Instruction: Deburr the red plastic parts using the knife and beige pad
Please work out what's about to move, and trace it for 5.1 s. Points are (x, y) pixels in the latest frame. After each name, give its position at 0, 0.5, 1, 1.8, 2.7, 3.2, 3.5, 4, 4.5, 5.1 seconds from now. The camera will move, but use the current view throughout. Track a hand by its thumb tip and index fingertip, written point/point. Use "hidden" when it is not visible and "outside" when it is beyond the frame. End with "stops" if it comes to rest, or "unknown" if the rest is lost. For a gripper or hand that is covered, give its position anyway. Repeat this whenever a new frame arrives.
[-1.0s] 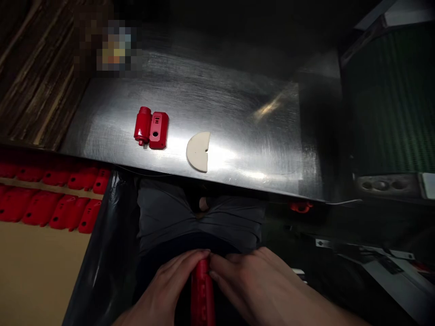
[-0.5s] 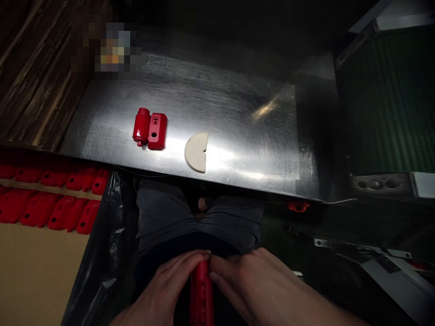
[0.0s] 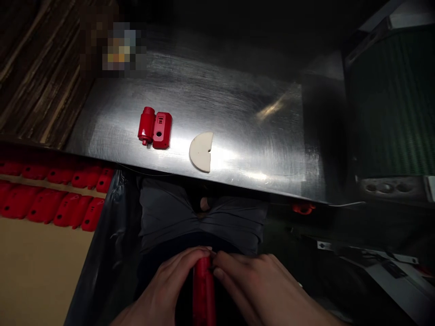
red plastic housing: (203, 292) (203, 292) (203, 294) (204, 300) (204, 295) (206, 293) (205, 291) (200, 279) (142, 231) (180, 166)
white-handled knife: hidden hidden hidden hidden (222, 229) (214, 252) (221, 232) (273, 170) (277, 141) (277, 141)
beige half-round pad: (201, 151) (201, 151) (201, 151) (201, 151) (201, 151) (201, 151) (201, 151) (201, 151) (199, 149) (214, 146)
left hand: outside/(202, 251) outside/(200, 251) outside/(202, 253) outside/(205, 259) outside/(208, 257) outside/(204, 250) outside/(206, 248) outside/(201, 240) (135, 271)/(131, 200) (192, 190)/(163, 149)
right hand: (217, 273)/(213, 284) (216, 277)/(214, 281) (220, 286)/(213, 280) (217, 281)/(216, 288) (221, 235)/(227, 256) (212, 258)/(223, 266) (221, 236)/(215, 245) (270, 174)/(259, 161) (195, 157)/(211, 142) (219, 157)/(216, 149)

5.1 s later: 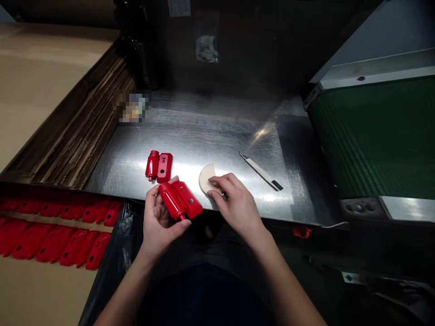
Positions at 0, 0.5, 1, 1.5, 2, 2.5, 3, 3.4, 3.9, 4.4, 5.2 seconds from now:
red plastic housing: (180, 200) (178, 199) (178, 198) (178, 198) (183, 196) (182, 196) (182, 197) (182, 196) (182, 197) (183, 200) (173, 235)
beige half-round pad: (208, 179) (210, 182) (210, 182) (219, 186) (209, 204) (207, 205) (209, 205) (209, 206) (210, 207) (210, 215) (216, 162)
left hand: (190, 221)/(166, 186) (189, 217)/(164, 185) (188, 217)/(165, 185) (190, 214)/(167, 185) (198, 212)/(173, 185) (198, 214)/(173, 185) (197, 213)/(174, 185) (197, 214)/(173, 185) (196, 214)/(173, 186) (198, 217)/(174, 188) (148, 246)/(175, 208)
right hand: (213, 189)/(210, 182) (217, 209)/(212, 211) (221, 205)/(214, 199) (214, 189)/(219, 195) (207, 207)/(211, 209) (205, 208)/(210, 211) (207, 208)/(211, 212) (206, 211)/(209, 214) (207, 210)/(210, 213) (206, 218)/(207, 217) (228, 210)/(227, 213)

